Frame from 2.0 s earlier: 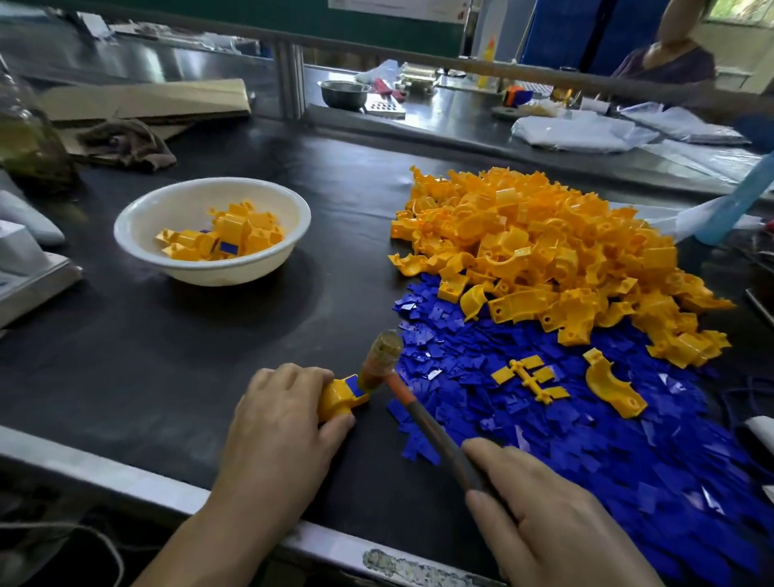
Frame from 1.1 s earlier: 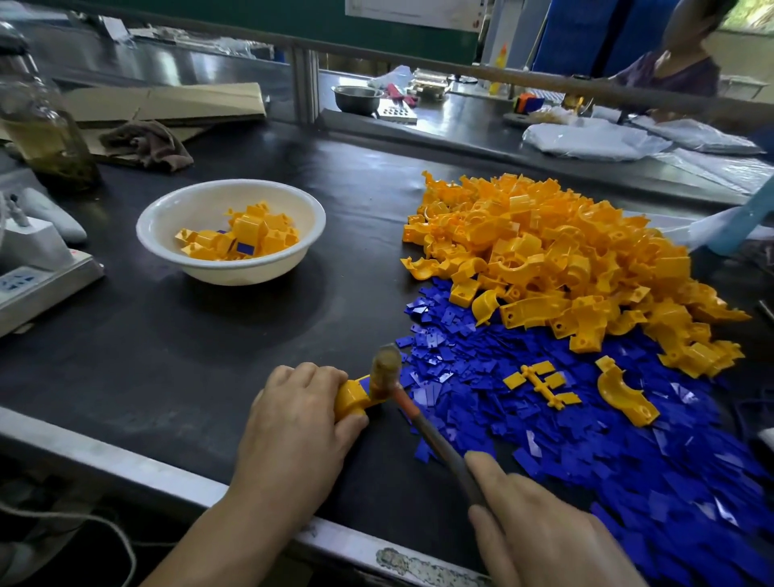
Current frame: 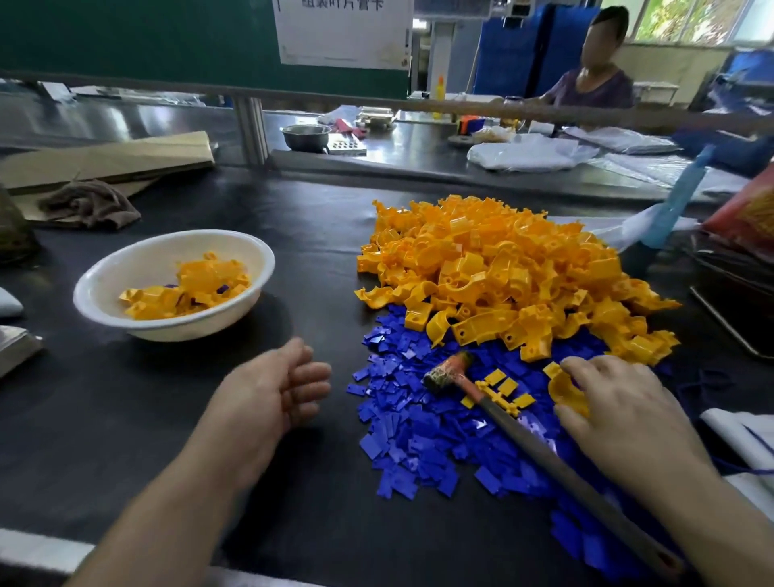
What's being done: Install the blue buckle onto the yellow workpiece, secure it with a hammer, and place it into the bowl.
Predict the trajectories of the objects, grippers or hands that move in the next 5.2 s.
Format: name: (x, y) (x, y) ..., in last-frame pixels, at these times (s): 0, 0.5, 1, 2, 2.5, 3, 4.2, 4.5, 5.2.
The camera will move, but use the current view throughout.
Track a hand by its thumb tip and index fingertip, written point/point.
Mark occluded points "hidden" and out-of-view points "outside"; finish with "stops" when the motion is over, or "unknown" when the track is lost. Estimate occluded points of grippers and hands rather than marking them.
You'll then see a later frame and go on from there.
yellow plastic sprue strip: (498, 395) (491, 388) (500, 377) outside outside stops
yellow plastic clamp: (566, 389) hidden hidden (570, 398) (570, 398) (570, 398) (570, 398) (542, 375) (483, 441)
left hand: (298, 339)/(316, 355) (357, 430)/(359, 408) (364, 436)/(367, 415) (366, 448)/(373, 421) (365, 450)/(373, 416) (359, 444)/(346, 400) (375, 464)/(383, 434) (378, 459)/(383, 431) (474, 493)/(493, 403)
right hand: (552, 399)/(560, 355) (497, 383)/(495, 353) (494, 374)/(493, 343) outside outside outside (595, 419)/(606, 381) (533, 386)/(535, 363) (477, 439)/(469, 423)

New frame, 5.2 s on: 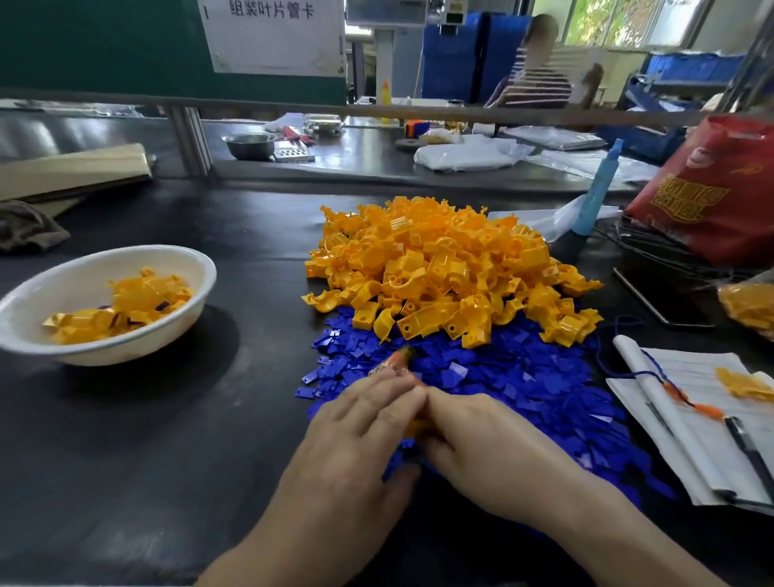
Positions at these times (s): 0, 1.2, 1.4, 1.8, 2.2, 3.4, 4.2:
yellow plastic clamp: (417, 426) (343, 457) (352, 451) (371, 456) (372, 490) (365, 520) (259, 447)
small blue buckle: hidden hidden hidden (391, 434) (386, 454) (374, 474) (280, 432)
left hand: (411, 476)/(424, 389) (347, 464)/(343, 425) (365, 469)/(354, 432) (382, 473)/(377, 421) (379, 463)/(385, 435) (372, 480)/(375, 463) (284, 461)/(241, 416)
right hand: (413, 425)/(406, 411) (402, 418)/(399, 418) (401, 432)/(390, 420) (399, 439)/(388, 426) (386, 459)/(382, 442) (374, 469)/(366, 462) (459, 433)/(462, 411)

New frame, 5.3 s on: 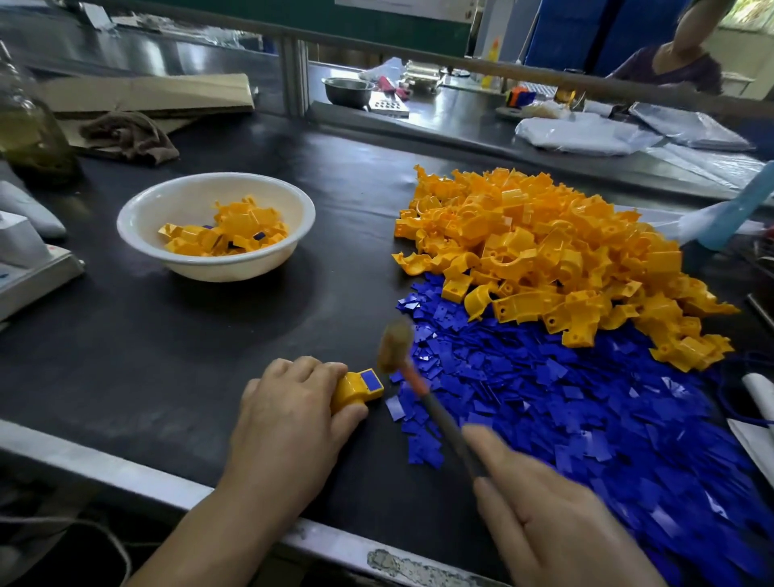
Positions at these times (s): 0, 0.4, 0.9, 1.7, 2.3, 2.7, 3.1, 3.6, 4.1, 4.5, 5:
hammer with orange and grey handle: (452, 436) (447, 442) (571, 415) (607, 432) stops
yellow plastic clamp: (354, 389) (355, 389) (348, 380) (258, 216) (258, 216) hidden hidden hidden hidden hidden hidden
yellow plastic clamp: hidden hidden hidden hidden (618, 324) (507, 397) (494, 409) (463, 420) (415, 438) (430, 457) (443, 473)
yellow plastic clamp: hidden hidden hidden hidden (641, 327) (539, 401) (520, 406) (525, 370) (596, 365) stops
left hand: (364, 405)/(346, 374) (367, 402)/(348, 368) (361, 388)/(344, 370) (395, 389)/(389, 359) (405, 405)/(395, 373) (417, 421)/(426, 386) (497, 468)/(509, 365) (485, 455)/(462, 414) (410, 455)/(423, 411) (428, 461)/(432, 430) (460, 484)/(445, 442)
right hand: (478, 472)/(461, 405) (456, 447)/(438, 386) (565, 444)/(564, 378) (580, 333)/(607, 287) (617, 339)/(643, 285) (524, 424)/(520, 361) (509, 436)/(506, 375) (550, 388)/(521, 391) (496, 434)/(513, 386) (498, 405)/(506, 403) (490, 391)/(493, 392)

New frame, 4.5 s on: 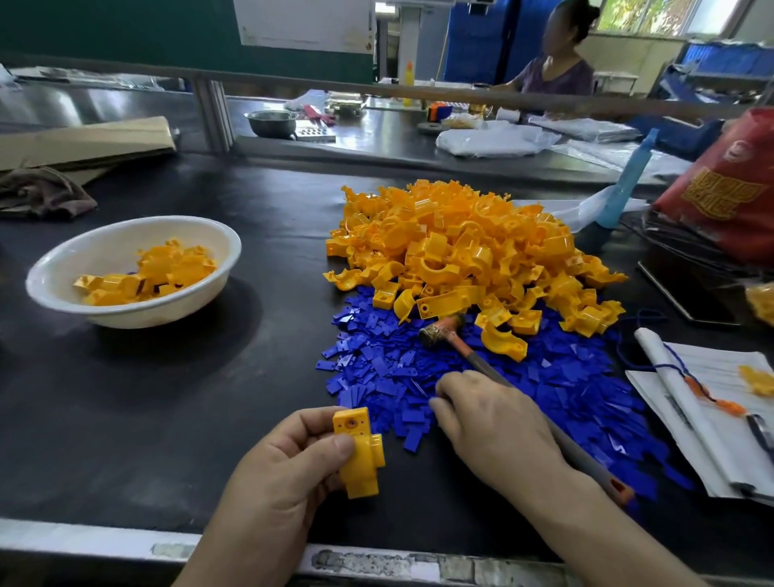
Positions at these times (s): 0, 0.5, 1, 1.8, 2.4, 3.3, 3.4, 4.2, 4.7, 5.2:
hammer with orange and grey handle: (520, 401) (520, 401) (520, 401) (520, 401) (520, 401) (518, 387) (494, 387) (368, 455) (372, 438) (532, 389)
yellow plastic clamp: (358, 453) (368, 465) (372, 458) (401, 467) (403, 498) (271, 428) (274, 422) (270, 417) (272, 416) (269, 398)
small blue buckle: hidden hidden hidden (403, 425) (401, 447) (294, 413) (296, 409) (295, 403) (297, 405) (289, 385)
left hand: (354, 456)/(360, 429) (385, 471)/(372, 437) (381, 460)/(373, 425) (403, 440)/(407, 415) (392, 455)/(401, 431) (296, 439)/(270, 400) (295, 437)/(275, 403) (299, 422)/(278, 390) (300, 419)/(278, 388) (287, 409)/(275, 387)
right hand: (423, 395)/(434, 392) (415, 383)/(423, 385) (447, 377)/(444, 390) (405, 433)/(414, 415) (405, 441)/(400, 438) (519, 404)/(504, 380) (495, 419)/(475, 385) (391, 464)/(378, 398) (393, 446)/(382, 384) (535, 405)/(533, 356)

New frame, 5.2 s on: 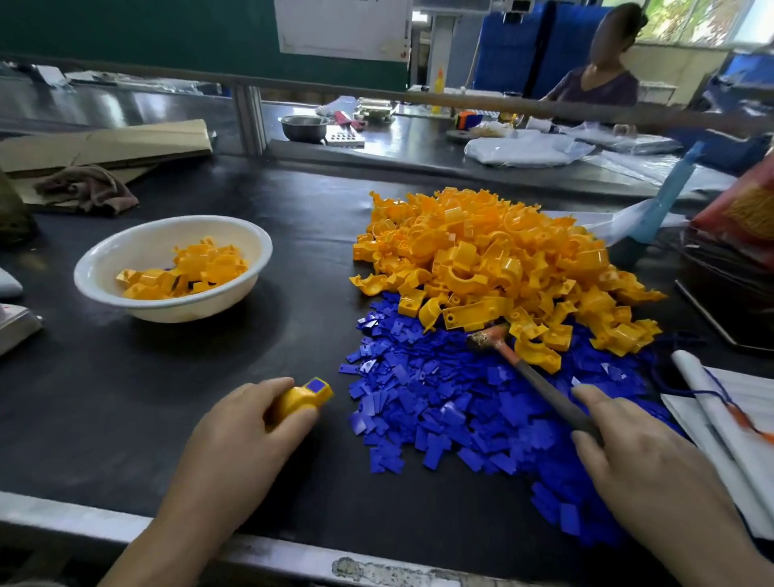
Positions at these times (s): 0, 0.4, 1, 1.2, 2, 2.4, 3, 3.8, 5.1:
yellow plastic clamp: (300, 399) (215, 242) (207, 256) (207, 256) hidden hidden hidden hidden hidden
yellow plastic clamp: (537, 355) (537, 355) (550, 327) (454, 418) (369, 468) (377, 467) (394, 470) (416, 504) (307, 429)
small blue buckle: hidden hidden hidden hidden hidden hidden hidden (421, 457) (318, 418)
left hand: (312, 410)/(302, 387) (184, 221)/(225, 249) (351, 412)/(348, 385) (417, 482)/(424, 403) (386, 466)/(374, 429) (391, 487)/(384, 426) (405, 471)/(398, 428) (419, 481)/(425, 442) (309, 403)/(317, 395)
right hand: (566, 425)/(565, 374) (564, 377)/(567, 341) (548, 349)/(546, 325) (464, 426)/(453, 407) (438, 430)/(443, 379) (455, 401)/(463, 406) (442, 446)/(436, 446) (423, 463)/(417, 445) (540, 426)/(551, 383)

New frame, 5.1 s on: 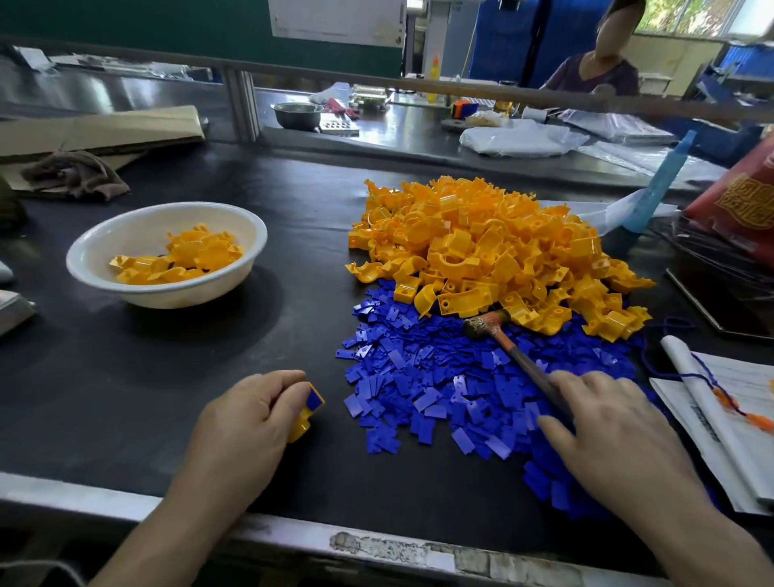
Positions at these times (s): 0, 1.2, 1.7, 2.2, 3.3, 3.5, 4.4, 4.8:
hammer with orange and grey handle: (559, 399) (384, 427) (386, 407) (452, 400) (552, 393) (552, 393) (552, 391) hidden
yellow plastic clamp: (302, 411) (299, 397) (302, 396) (301, 396) (207, 238) (207, 238) hidden hidden
small blue buckle: (313, 401) (313, 383) (316, 386) (317, 385) hidden hidden hidden hidden
bunch of yellow plastic clamps: hidden hidden hidden hidden (504, 277) (504, 277) (447, 296) (460, 303)
left hand: (304, 386)/(312, 378) (318, 414)/(297, 386) (315, 418)/(293, 393) (317, 405)/(299, 375) (222, 229)/(221, 234) (316, 348)/(304, 317) (372, 406)/(362, 369) (372, 403)/(361, 368)
right hand: (530, 406)/(541, 365) (389, 434)/(375, 378) (397, 419)/(391, 361) (444, 428)/(425, 376) (513, 365)/(516, 335) (492, 307)/(503, 273) (485, 299)/(477, 290) (501, 304)/(497, 301)

